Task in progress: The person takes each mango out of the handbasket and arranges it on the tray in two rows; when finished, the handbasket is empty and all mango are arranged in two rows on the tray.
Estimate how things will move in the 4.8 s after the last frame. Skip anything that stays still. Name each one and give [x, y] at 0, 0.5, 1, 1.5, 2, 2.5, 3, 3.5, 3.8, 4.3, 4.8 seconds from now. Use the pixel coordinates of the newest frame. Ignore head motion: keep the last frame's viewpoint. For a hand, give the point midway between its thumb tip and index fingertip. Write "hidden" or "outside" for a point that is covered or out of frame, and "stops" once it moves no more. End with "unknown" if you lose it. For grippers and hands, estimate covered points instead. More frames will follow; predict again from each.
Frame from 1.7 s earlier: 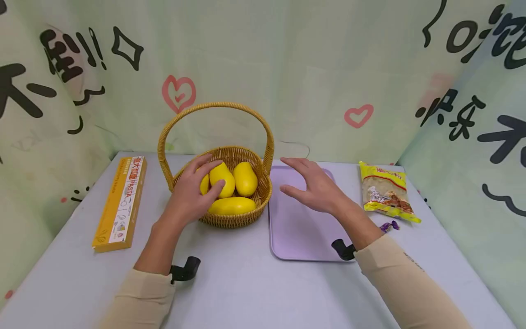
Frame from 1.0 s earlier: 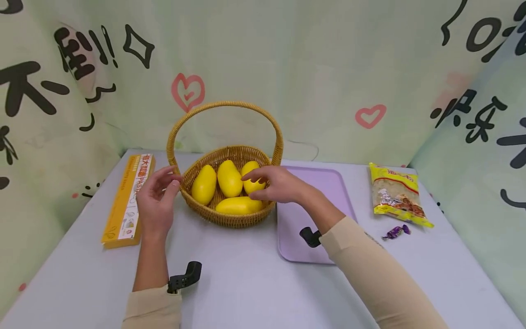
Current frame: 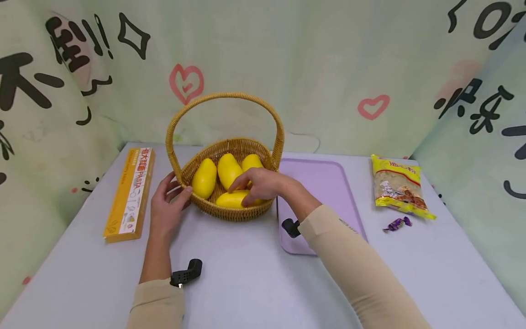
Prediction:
yellow mango: [238, 200] [236, 200] [240, 193] [247, 181] [263, 171] [284, 168] [307, 162] [305, 168] [300, 171] [296, 173] [294, 174]
right hand: [244, 198] [243, 199] [245, 190] [251, 178] [268, 167] [290, 165] [312, 157] [310, 162] [305, 166] [300, 168] [297, 170]

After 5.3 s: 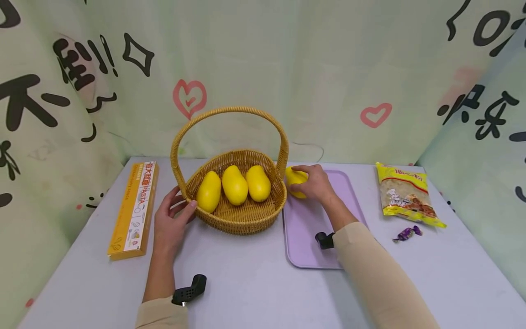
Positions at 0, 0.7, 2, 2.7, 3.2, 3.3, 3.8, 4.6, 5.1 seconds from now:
yellow mango: [258, 184] [258, 184] [258, 184] [258, 184] [258, 184] [258, 184] [257, 186] [256, 178] [256, 173]
right hand: [298, 177] [299, 162] [278, 161] [255, 170] [256, 174] [256, 176] [255, 180] [256, 169] [257, 165]

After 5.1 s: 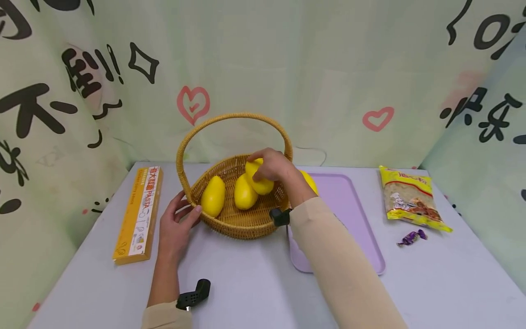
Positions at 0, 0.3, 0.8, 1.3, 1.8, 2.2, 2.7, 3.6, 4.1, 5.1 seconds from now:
yellow mango: [259, 176] [257, 174] [257, 172] [259, 171] [269, 177] [284, 188] [307, 196] [345, 186] [341, 190] [336, 189]
right hand: [259, 169] [258, 167] [256, 165] [258, 165] [267, 172] [284, 182] [306, 190] [340, 181] stops

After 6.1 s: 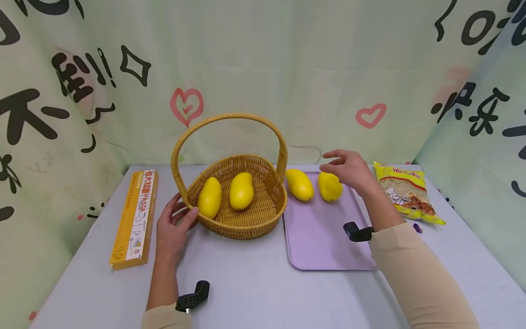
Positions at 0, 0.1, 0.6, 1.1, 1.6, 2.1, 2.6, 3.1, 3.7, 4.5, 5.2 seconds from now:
yellow mango: [242, 191] [242, 191] [242, 191] [242, 191] [242, 191] [242, 191] [241, 191] [243, 192] [240, 181] [238, 171] [249, 173]
right hand: [327, 162] [324, 161] [303, 165] [277, 169] [252, 173] [239, 169] [242, 177] [242, 184] [241, 174] [240, 164] [251, 167]

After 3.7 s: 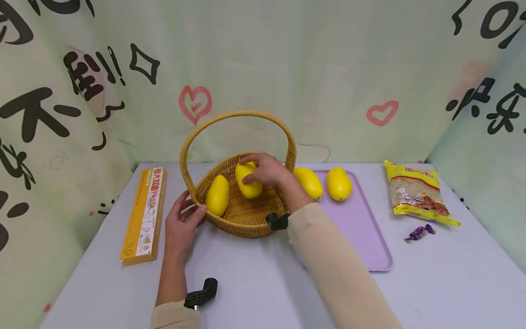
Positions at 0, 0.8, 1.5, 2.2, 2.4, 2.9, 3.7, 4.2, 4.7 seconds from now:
yellow mango: [248, 179] [247, 170] [258, 172] [285, 188] [297, 192] [318, 210] [317, 226] stops
right hand: [249, 172] [248, 162] [259, 166] [287, 181] [298, 186] [316, 203] [315, 219] stops

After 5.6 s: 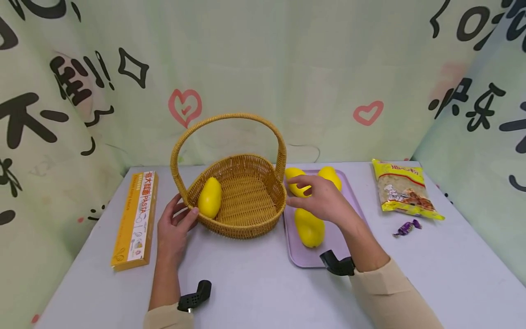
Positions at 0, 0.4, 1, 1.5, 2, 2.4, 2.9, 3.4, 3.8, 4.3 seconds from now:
yellow mango: [210, 197] [210, 197] [210, 197] [210, 197] [210, 197] [209, 198] [210, 200] [212, 202] [215, 192] [231, 177]
right hand: [294, 192] [278, 182] [247, 177] [226, 174] [220, 176] [221, 183] [217, 191] [216, 193] [219, 182] [234, 168]

